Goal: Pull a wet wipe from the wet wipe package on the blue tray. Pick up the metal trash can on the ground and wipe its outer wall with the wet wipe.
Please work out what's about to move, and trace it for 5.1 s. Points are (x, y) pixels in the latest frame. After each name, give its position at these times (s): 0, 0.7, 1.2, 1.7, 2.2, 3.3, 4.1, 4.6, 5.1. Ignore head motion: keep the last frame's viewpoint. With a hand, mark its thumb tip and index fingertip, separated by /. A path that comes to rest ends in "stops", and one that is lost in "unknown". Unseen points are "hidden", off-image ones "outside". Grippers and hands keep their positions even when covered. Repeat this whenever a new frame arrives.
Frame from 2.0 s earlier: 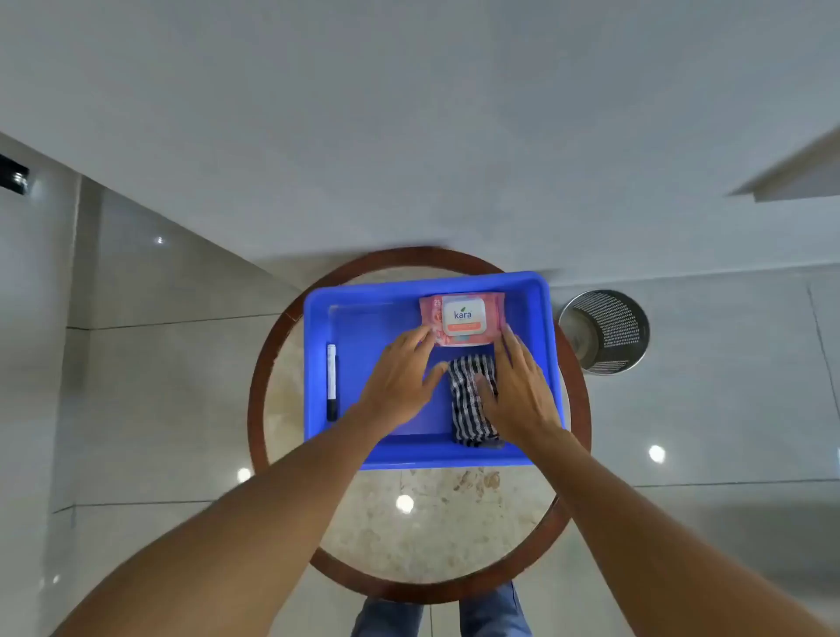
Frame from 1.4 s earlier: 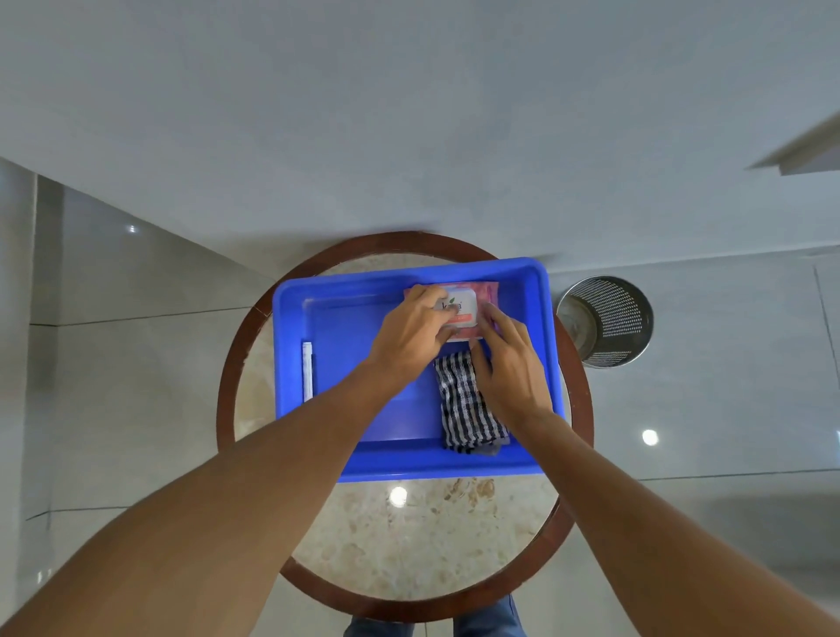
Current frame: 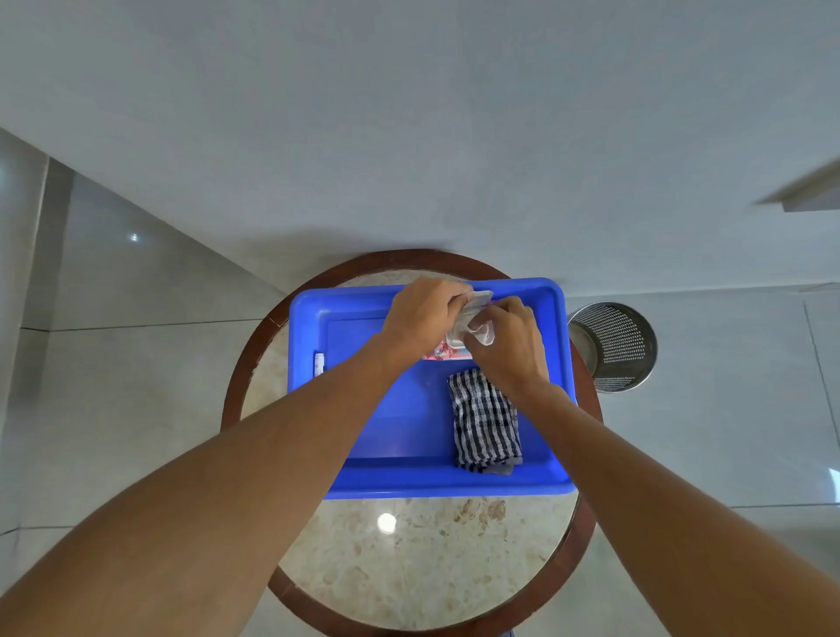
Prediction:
pink wet wipe package: (457, 331) (480, 331) (470, 330) stops
white wet wipe: (478, 331) (548, 327) (561, 329) (739, 386) (745, 430) (686, 364) (728, 418) (757, 373) (742, 395)
perforated metal trash can: (612, 347) (612, 347) (612, 347) (612, 347) (612, 347) (667, 374) (711, 387) (718, 380) (721, 376)
left hand: (464, 288)/(454, 308) (473, 327)/(472, 313) (468, 355)/(467, 329) (577, 365)/(575, 361) (679, 371)/(673, 374) (678, 393)/(685, 390) (717, 415)/(730, 378) (726, 413)/(744, 407) (735, 415)/(724, 416)
right hand: (468, 337)/(474, 329) (556, 329)/(555, 325) (580, 333)/(577, 332) (759, 402)/(737, 391) (761, 440)/(746, 434) (678, 389)/(682, 362) (729, 412)/(725, 409) (742, 395)/(747, 369) (745, 390)/(715, 385)

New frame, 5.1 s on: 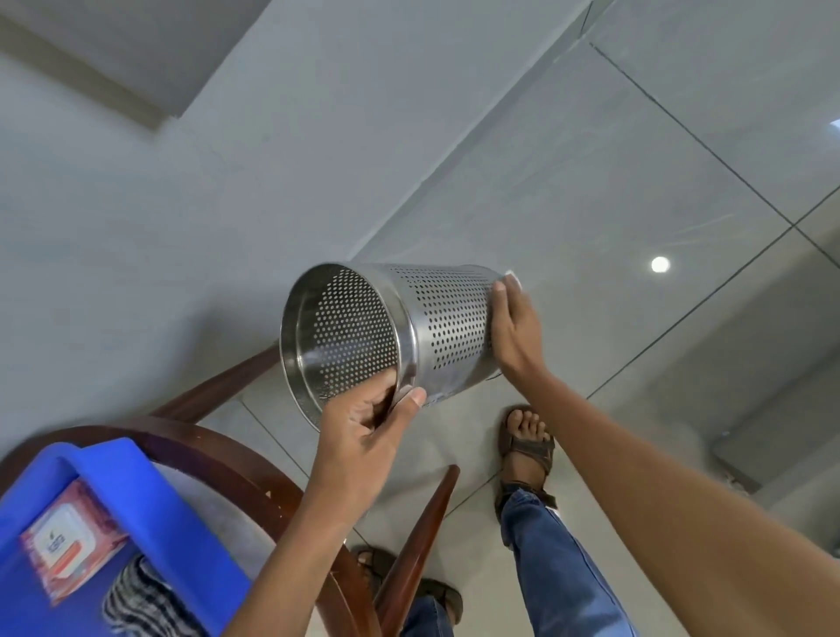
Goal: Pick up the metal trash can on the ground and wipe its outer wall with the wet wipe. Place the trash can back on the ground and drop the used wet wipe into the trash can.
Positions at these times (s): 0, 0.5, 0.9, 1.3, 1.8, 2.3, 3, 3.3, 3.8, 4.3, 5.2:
white wet wipe: (511, 281) (508, 298) (384, 296) (525, 282) (502, 291) (453, 261) (506, 308) (416, 279) (497, 311) (543, 349) (461, 314)
perforated metal trash can: (400, 336) (398, 356) (398, 328) (408, 346) (408, 348) (402, 339) (395, 352) (402, 329) (395, 339) (376, 311) (378, 334)
left hand: (422, 394)/(422, 396) (418, 359)/(428, 367) (414, 379)/(425, 356) (435, 410)/(436, 425) (435, 373)/(438, 401) (418, 400)/(426, 407) (431, 351)/(419, 321) (427, 390)/(433, 357) (427, 398)/(427, 398) (419, 359)/(422, 354) (411, 339)/(415, 338)
right hand: (497, 282)/(487, 284) (493, 305)/(509, 286) (402, 340)/(383, 294) (511, 292)/(515, 276) (482, 309)/(487, 285) (447, 277)/(437, 261) (486, 312)/(499, 301) (421, 318)/(413, 275) (500, 308)/(493, 316) (529, 355)/(525, 360) (468, 310)/(460, 312)

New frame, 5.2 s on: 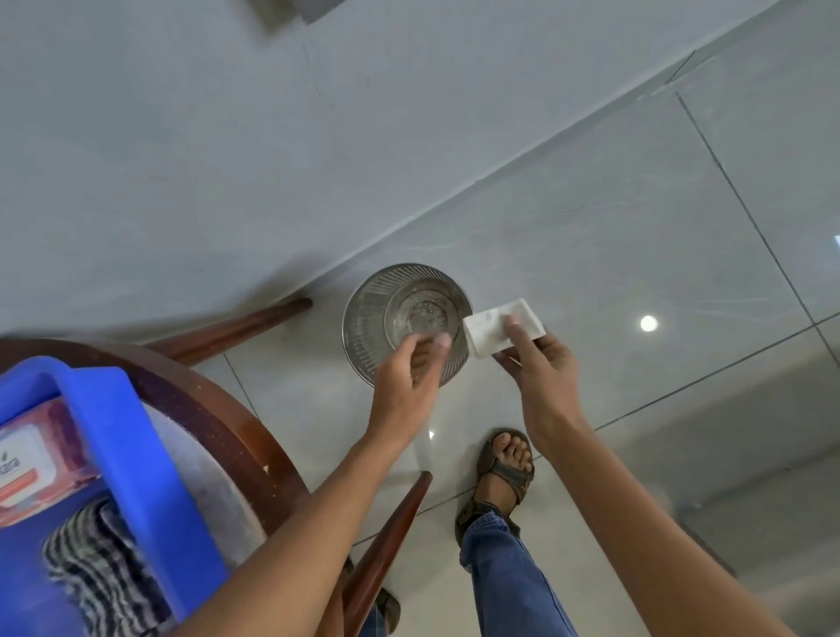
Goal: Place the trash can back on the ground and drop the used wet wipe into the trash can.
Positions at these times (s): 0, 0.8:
white wet wipe: (503, 327) (415, 336)
left hand: (448, 340)/(447, 339) (411, 333)/(423, 321)
right hand: (513, 325)/(501, 324) (435, 335)/(427, 327)

